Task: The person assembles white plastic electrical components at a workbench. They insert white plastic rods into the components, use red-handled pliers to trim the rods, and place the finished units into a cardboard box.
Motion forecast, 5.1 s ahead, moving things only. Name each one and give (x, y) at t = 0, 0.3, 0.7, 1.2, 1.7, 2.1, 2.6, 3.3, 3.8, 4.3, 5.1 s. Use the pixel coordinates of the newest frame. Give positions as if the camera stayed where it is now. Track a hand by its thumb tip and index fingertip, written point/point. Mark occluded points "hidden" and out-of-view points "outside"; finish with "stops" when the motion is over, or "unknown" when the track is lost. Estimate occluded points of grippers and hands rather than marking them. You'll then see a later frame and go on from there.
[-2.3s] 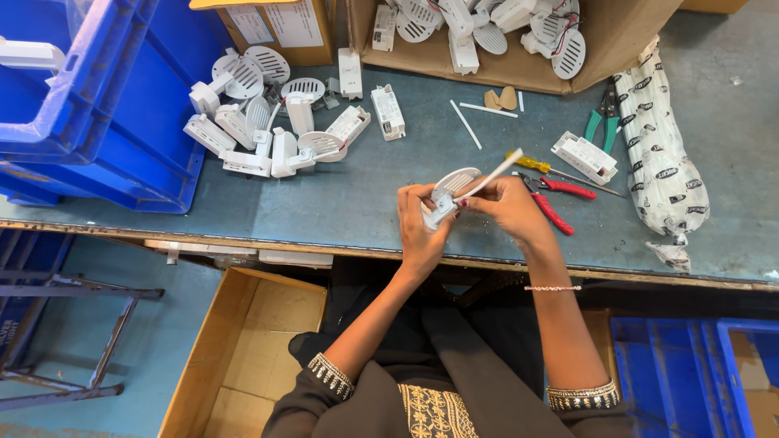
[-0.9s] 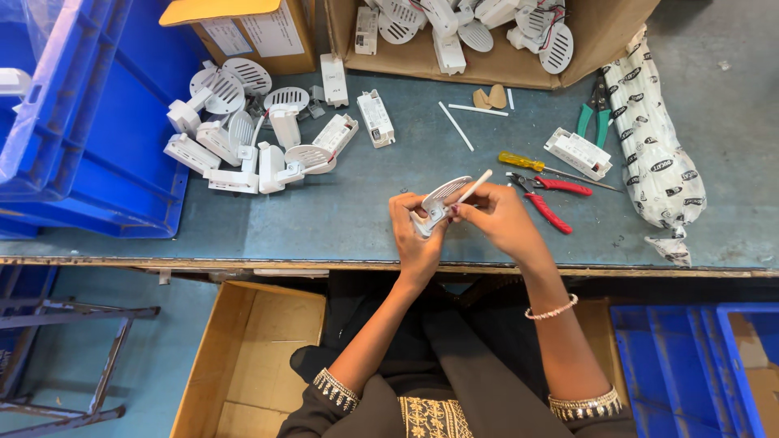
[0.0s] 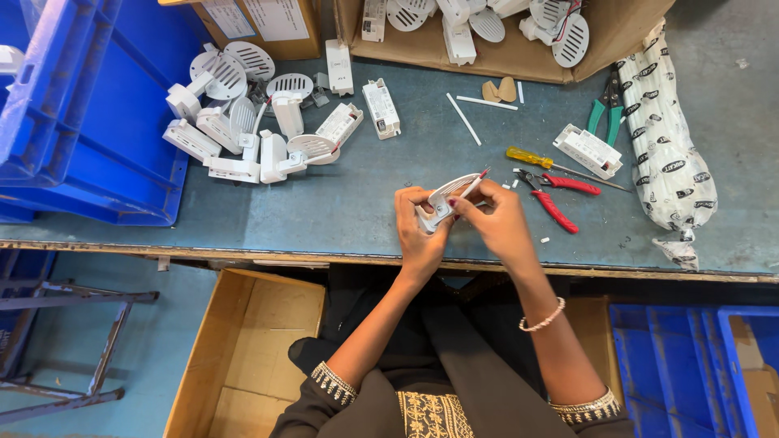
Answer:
white light fixture with round slotted disc: (443, 202) (445, 201) (386, 120) (318, 103) (267, 90) stops
white light fixture with round slotted disc: hidden hidden hidden outside outside outside (454, 137) (457, 158) (459, 187) (469, 205) (442, 208)
thin white plastic rod: (464, 119) (464, 119) (464, 119) (464, 119) (464, 119) (464, 119) (464, 108) (466, 183) (533, 173) (544, 137) (505, 156)
left hand: (452, 215)/(433, 198) (452, 215)/(434, 196) (387, 145)/(368, 125) (290, 52)/(282, 33) outside outside (425, 170)/(426, 158) (448, 180)/(452, 170) (467, 171)/(473, 163) (492, 185)/(489, 180) (461, 194)/(451, 184)
right hand: (454, 200)/(456, 198) (457, 194)/(461, 200) (506, 177)/(494, 180) (500, 185)/(494, 191) (506, 186)/(497, 191) (502, 178)/(497, 184) (472, 116)/(481, 112) (469, 207)/(465, 193) (510, 181)/(507, 178) (524, 152)/(524, 148) (486, 173)/(480, 169)

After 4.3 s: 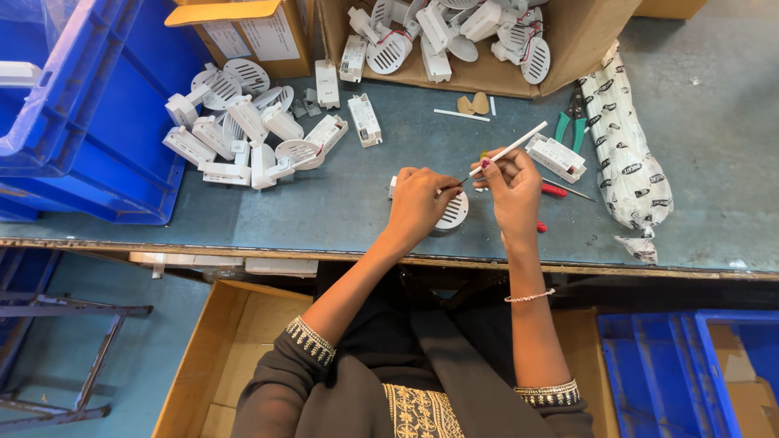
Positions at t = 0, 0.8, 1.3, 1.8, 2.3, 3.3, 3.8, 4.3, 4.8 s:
white light fixture with round slotted disc: (438, 206) (415, 210) (407, 198) (399, 195) (387, 194) (383, 201) (389, 203) (387, 204) (393, 200)
thin white plastic rod: (508, 148) (477, 167) (460, 183) (455, 180) (441, 187) (443, 186) (448, 192) (437, 195) (426, 204)
left hand: (460, 190)/(459, 185) (435, 200)/(426, 190) (405, 209)/(399, 189) (393, 213)/(387, 188) (386, 214)/(376, 192) (386, 219)/(376, 199) stops
right hand: (486, 159)/(487, 156) (457, 181)/(452, 177) (432, 195)/(428, 192) (427, 192)/(424, 196) (406, 198)/(406, 195) (431, 201)/(426, 186) (432, 194)/(434, 194) (420, 199)/(421, 196) (419, 201)/(412, 196)

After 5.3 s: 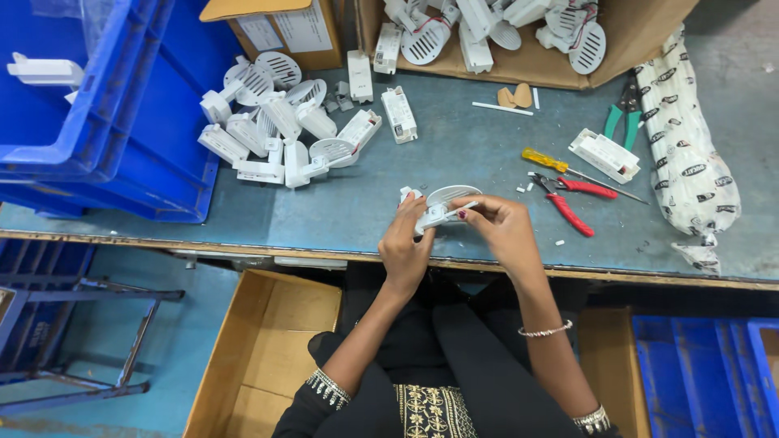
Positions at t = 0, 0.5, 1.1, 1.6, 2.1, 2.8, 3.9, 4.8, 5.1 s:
thin white plastic rod: (455, 212) (456, 211) (453, 213) (455, 215) (449, 217) (454, 216) (460, 219) (477, 213) (477, 216)
left hand: (429, 221)/(424, 204) (428, 220)/(423, 205) (423, 221)/(421, 205) (425, 222)/(420, 205) (425, 222)/(422, 205) (428, 221)/(422, 204) (430, 226)/(426, 204) (446, 202)/(448, 196) (446, 202)/(447, 199)
right hand: (462, 212)/(454, 202) (459, 214)/(451, 207) (455, 212)/(452, 205) (450, 215)/(451, 214) (450, 223)/(445, 208) (445, 218)/(451, 222) (454, 217)/(455, 215) (485, 214)/(479, 209) (479, 219)/(471, 209)

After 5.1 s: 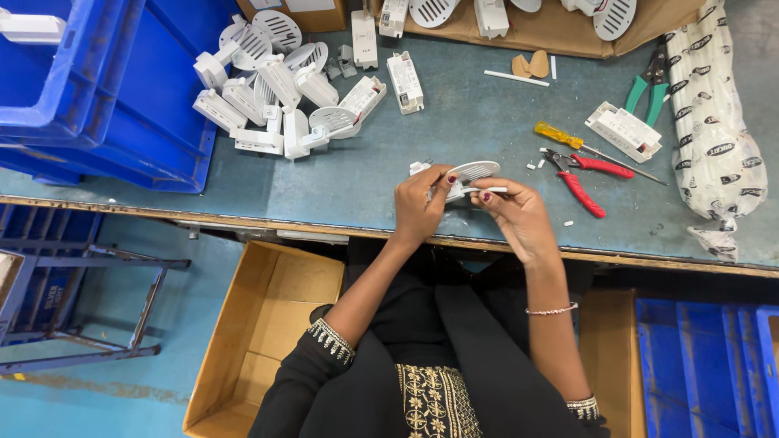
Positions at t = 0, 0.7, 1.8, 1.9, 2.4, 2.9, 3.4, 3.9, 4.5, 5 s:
white light fixture with round slotted disc: (458, 180) (460, 183) (464, 185) (465, 185) (468, 185) (475, 185) (457, 183) stops
thin white plastic rod: (486, 190) (485, 191) (484, 190) (486, 193) (489, 192) (514, 192) (512, 187) (507, 184) (501, 184) (501, 185)
red-handled cutting pliers: (584, 174) (584, 174) (584, 174) (584, 174) (584, 174) (584, 174) (577, 168) (594, 159) (544, 218) (545, 214)
left hand: (453, 174)/(455, 171) (455, 175)/(457, 174) (461, 178)/(462, 174) (462, 178)/(462, 174) (465, 178)/(465, 176) (493, 190)/(500, 166) (520, 189)/(519, 185) (513, 184)/(516, 186) stops
right hand: (487, 194)/(479, 183) (473, 189)/(469, 188) (480, 196)/(476, 185) (483, 195)/(478, 186) (480, 191)/(476, 191) (523, 191)/(523, 178) (576, 195)/(607, 153) (601, 181)/(612, 159) (541, 238)/(530, 239) (542, 237)/(531, 233)

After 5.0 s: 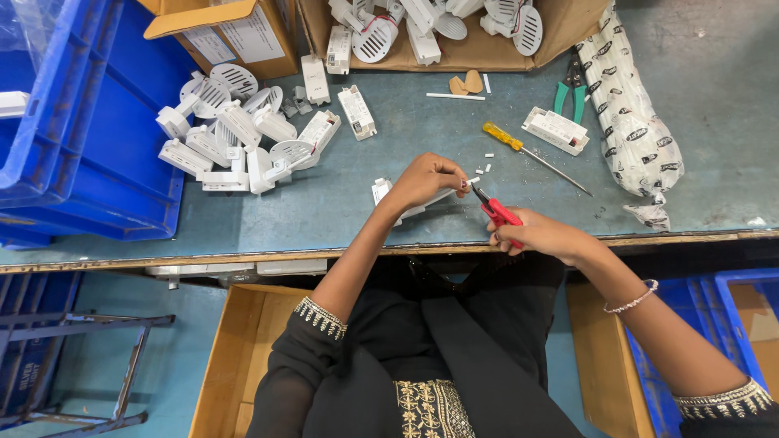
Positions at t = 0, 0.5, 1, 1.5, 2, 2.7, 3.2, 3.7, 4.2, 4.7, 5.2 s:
white light fixture with round slotted disc: (411, 196) (410, 197) (410, 198) (410, 199) (409, 200) (409, 200) (410, 201) (410, 204) (412, 210) stops
red-handled cutting pliers: (500, 214) (500, 208) (498, 209) (500, 205) (497, 207) (499, 208) (500, 206) (515, 181) (532, 147) stops
right hand: (498, 233)/(490, 232) (489, 224)/(507, 235) (483, 223)/(496, 233) (487, 220)/(502, 216) (483, 223)/(497, 233) (484, 225)/(493, 225) (485, 219)/(499, 218) (502, 194)/(525, 182) (483, 182)/(475, 153) (473, 187)/(469, 181) (551, 141)/(539, 142)

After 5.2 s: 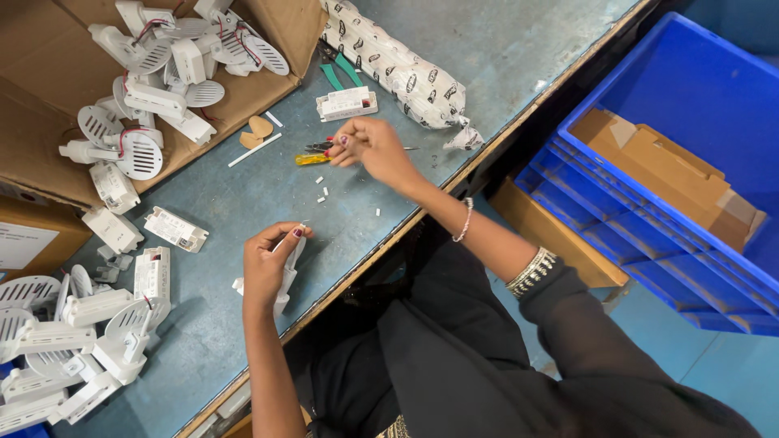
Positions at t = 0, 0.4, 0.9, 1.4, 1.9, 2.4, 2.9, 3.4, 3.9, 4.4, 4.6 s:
white light fixture with round slotted disc: (282, 275) (271, 275) (266, 278) (254, 284) (252, 288) (252, 291) (254, 290) (243, 303) (251, 280) outside outside
thin white plastic rod: (297, 251) (298, 249) (289, 250) (274, 266) (275, 264) (274, 262) (266, 270) (254, 265) (264, 256) outside hidden
left hand: (299, 231)/(306, 231) (278, 220)/(299, 220) (234, 238)/(263, 219) (217, 264)/(244, 235) (219, 263)/(246, 239) (221, 261)/(244, 242) (245, 253)/(262, 244) (248, 263)/(257, 250) (262, 254)/(257, 242) outside outside
right hand: (342, 138)/(334, 145) (324, 195)/(325, 196) (289, 250)/(284, 250) (272, 272)/(285, 271) (273, 278)/(280, 275) (271, 273)/(282, 272) (275, 257)/(272, 256) (273, 254)/(271, 252) (307, 164)/(310, 170) (315, 228)/(313, 226) (315, 226)/(313, 225)

